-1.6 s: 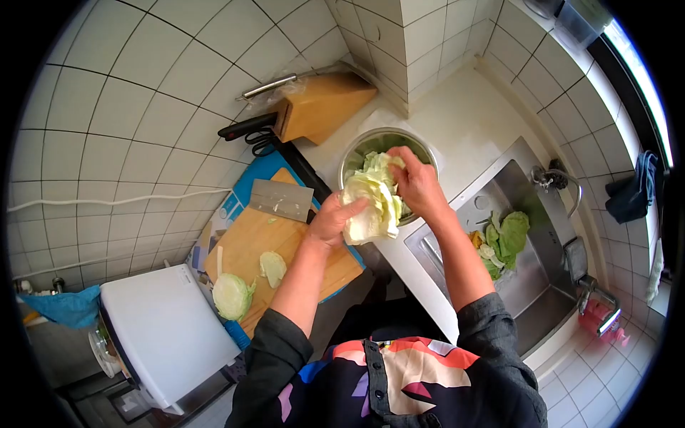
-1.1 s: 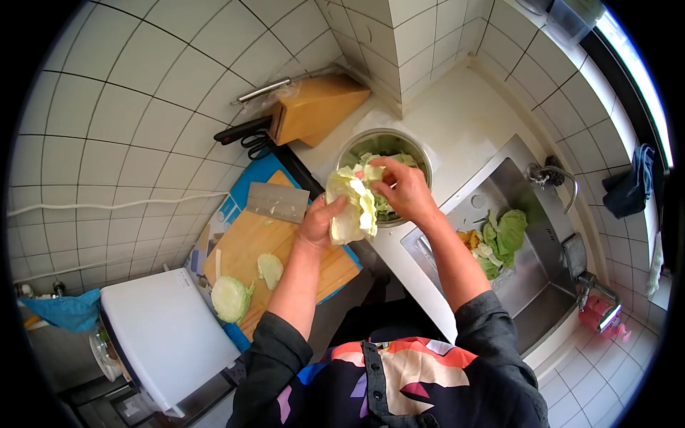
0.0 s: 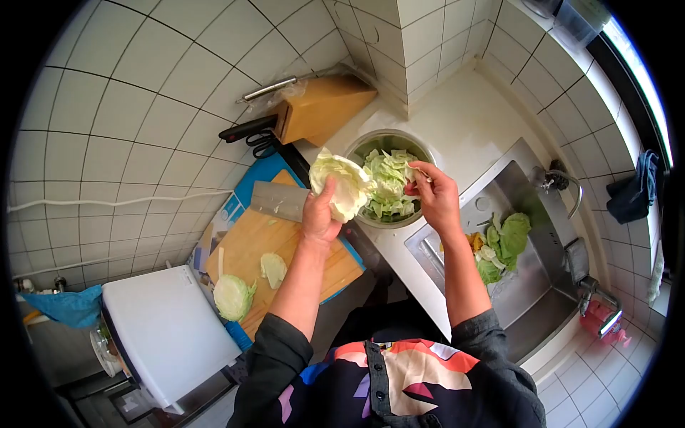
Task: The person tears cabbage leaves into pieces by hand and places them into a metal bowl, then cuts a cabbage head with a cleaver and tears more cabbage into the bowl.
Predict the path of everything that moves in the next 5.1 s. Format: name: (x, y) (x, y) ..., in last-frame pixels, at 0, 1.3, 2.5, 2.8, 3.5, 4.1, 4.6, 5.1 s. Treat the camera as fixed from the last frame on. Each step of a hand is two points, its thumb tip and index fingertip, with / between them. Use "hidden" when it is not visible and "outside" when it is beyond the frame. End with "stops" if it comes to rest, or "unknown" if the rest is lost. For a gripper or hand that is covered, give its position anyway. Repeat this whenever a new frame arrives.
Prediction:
pale layered cabbage chunk: (341, 184) (343, 183) (369, 221) (369, 184) (412, 180) (388, 176) (379, 182) (367, 181)
left hand: (328, 177)/(335, 166) (327, 178)/(336, 171) (373, 220)/(378, 202) (370, 178)/(371, 167) (376, 179)/(373, 161) (402, 198)/(391, 174) (391, 205)/(379, 185) (382, 200)/(371, 181)
right hand: (411, 176)/(407, 163) (400, 189)/(404, 172) (418, 146)/(413, 147) (414, 175)/(404, 159) (424, 188)/(418, 166) (409, 191)/(411, 160) (392, 188)/(402, 167) (386, 188)/(395, 183)

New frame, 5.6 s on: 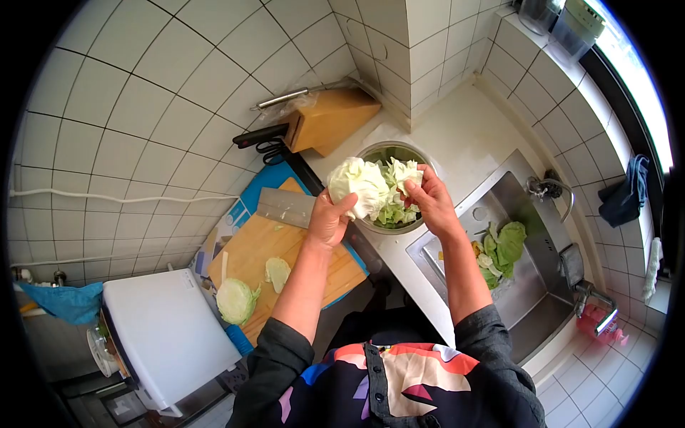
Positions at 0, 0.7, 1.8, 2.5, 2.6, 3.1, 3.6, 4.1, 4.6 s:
left hand: (356, 194)/(355, 173) (363, 200)/(362, 181) (375, 205)/(365, 189) (361, 200)/(353, 184) (354, 197)/(347, 181) (352, 192)/(345, 178) (367, 197)/(356, 178) (370, 198)/(357, 184) (358, 196)/(353, 183)
right hand: (407, 177)/(406, 172) (401, 187)/(402, 165) (392, 192)/(394, 181) (418, 164)/(415, 163) (419, 163)/(413, 164) (376, 186)/(376, 181) (392, 174)/(386, 162) (376, 190)/(381, 177) (399, 169)/(399, 155)

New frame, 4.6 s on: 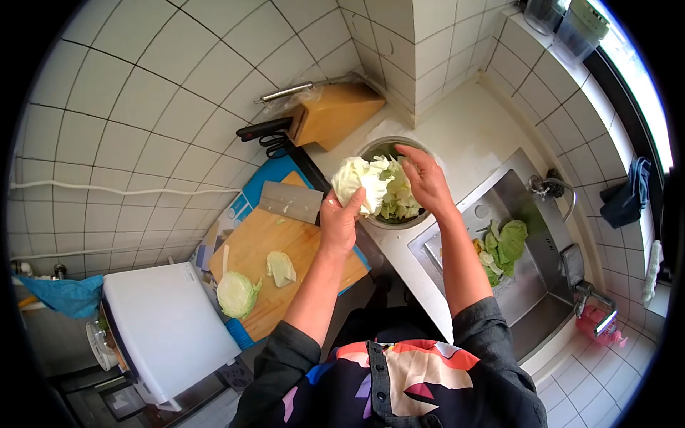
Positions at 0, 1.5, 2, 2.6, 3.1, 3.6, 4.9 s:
pale layered cabbage chunk: (360, 184) (365, 187) (380, 209) (374, 211) (368, 199) (369, 210) (371, 208)
left hand: (362, 190)/(356, 177) (353, 187)/(365, 170) (387, 228)/(388, 193) (374, 239)/(385, 210) (368, 221)/(375, 194) (372, 232)/(383, 205) (373, 223)/(383, 202)
right hand: (403, 164)/(403, 151) (390, 185)/(386, 176) (391, 187)/(397, 174) (390, 187)/(391, 179) (409, 162)/(411, 158) (387, 187)/(388, 195) (382, 185)/(390, 185)

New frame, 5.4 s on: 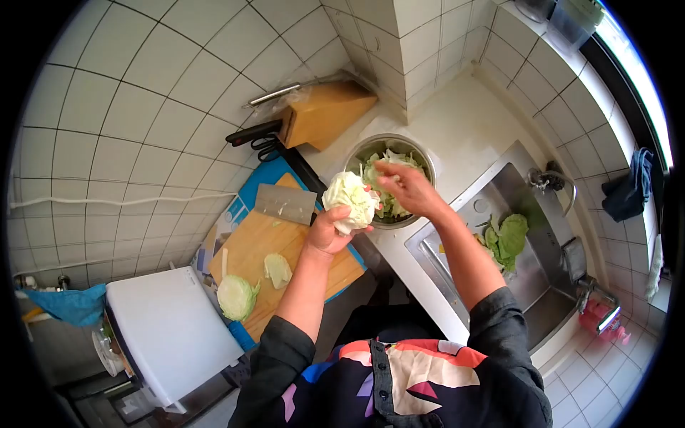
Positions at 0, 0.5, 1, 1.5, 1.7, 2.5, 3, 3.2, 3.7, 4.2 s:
left hand: (348, 209)/(365, 187) (357, 211)/(373, 186) (348, 201)/(363, 179) (348, 186)/(371, 175) (348, 188)/(357, 171) (365, 194)/(356, 182) (346, 189)/(355, 179) (334, 188)/(355, 179) (363, 201)/(366, 186) (370, 201)/(371, 194)
right hand: (383, 181)/(376, 167) (386, 192)/(378, 193) (475, 208)/(473, 200) (375, 204)/(378, 184) (369, 202)/(373, 186) (372, 204)/(380, 200) (388, 190)/(386, 182) (397, 185)/(395, 171) (367, 197)/(365, 176) (366, 204)/(371, 190)

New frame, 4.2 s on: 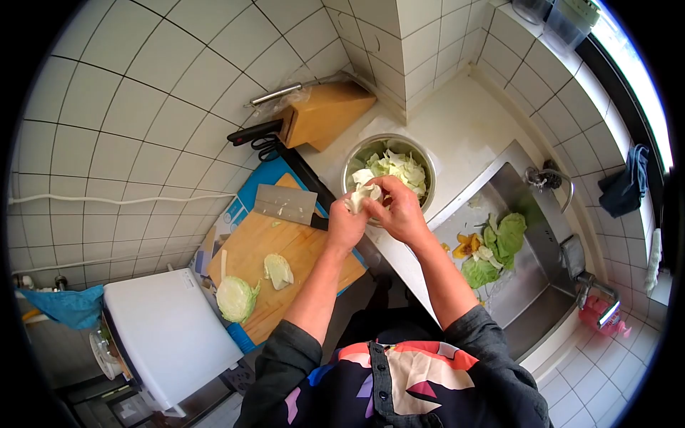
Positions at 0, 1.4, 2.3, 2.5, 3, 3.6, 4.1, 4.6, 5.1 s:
pale layered cabbage chunk: (363, 196) (333, 201) (360, 202) (365, 196) (363, 199) (348, 195) (354, 187) (384, 181) (380, 184)
left hand: (371, 200)/(373, 193) (335, 203)/(336, 190) (363, 201)/(364, 191) (371, 208)/(370, 194) (376, 207)/(374, 198) (355, 203)/(352, 190) (358, 196)/(358, 185) (377, 195)/(377, 162) (384, 182)/(368, 154)
right hand: (369, 202)/(373, 188) (388, 186)/(377, 152) (392, 171)/(395, 154) (373, 198)/(366, 169) (373, 199)/(375, 191) (398, 176)/(392, 159) (397, 191)/(398, 184) (399, 184)/(397, 164) (394, 186)/(396, 160)

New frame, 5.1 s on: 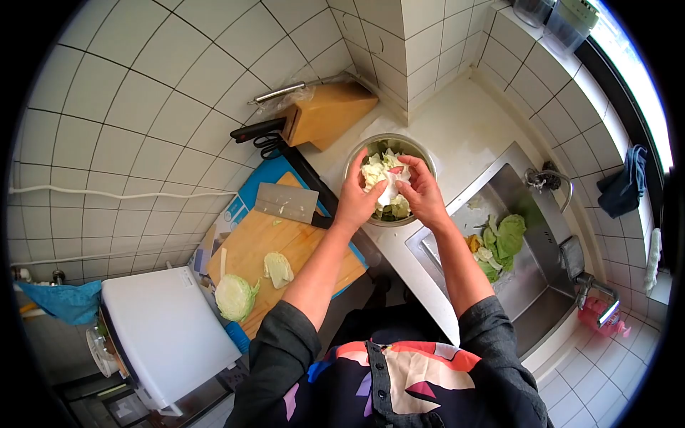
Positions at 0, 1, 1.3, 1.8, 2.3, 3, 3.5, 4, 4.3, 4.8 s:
pale layered cabbage chunk: (382, 182) (373, 189) (373, 200) (376, 195) (378, 210) (363, 195) (382, 202) (381, 203) (373, 201) (385, 197)
left hand: (386, 181)/(371, 153) (378, 181)/(381, 181) (366, 174)/(377, 173) (387, 202)/(383, 201) (373, 184)/(388, 189) (354, 173)/(368, 182) (398, 206)/(382, 197) (387, 194)/(383, 195) (374, 195)/(378, 179) (386, 212)/(378, 170)
right hand: (396, 184)/(398, 158) (389, 179)/(391, 182) (418, 173)/(420, 170) (381, 190)/(383, 183) (386, 188)/(391, 187) (403, 173)/(406, 164) (394, 194)/(395, 190) (390, 209)/(387, 194) (455, 220)/(457, 203) (399, 204)/(400, 178)

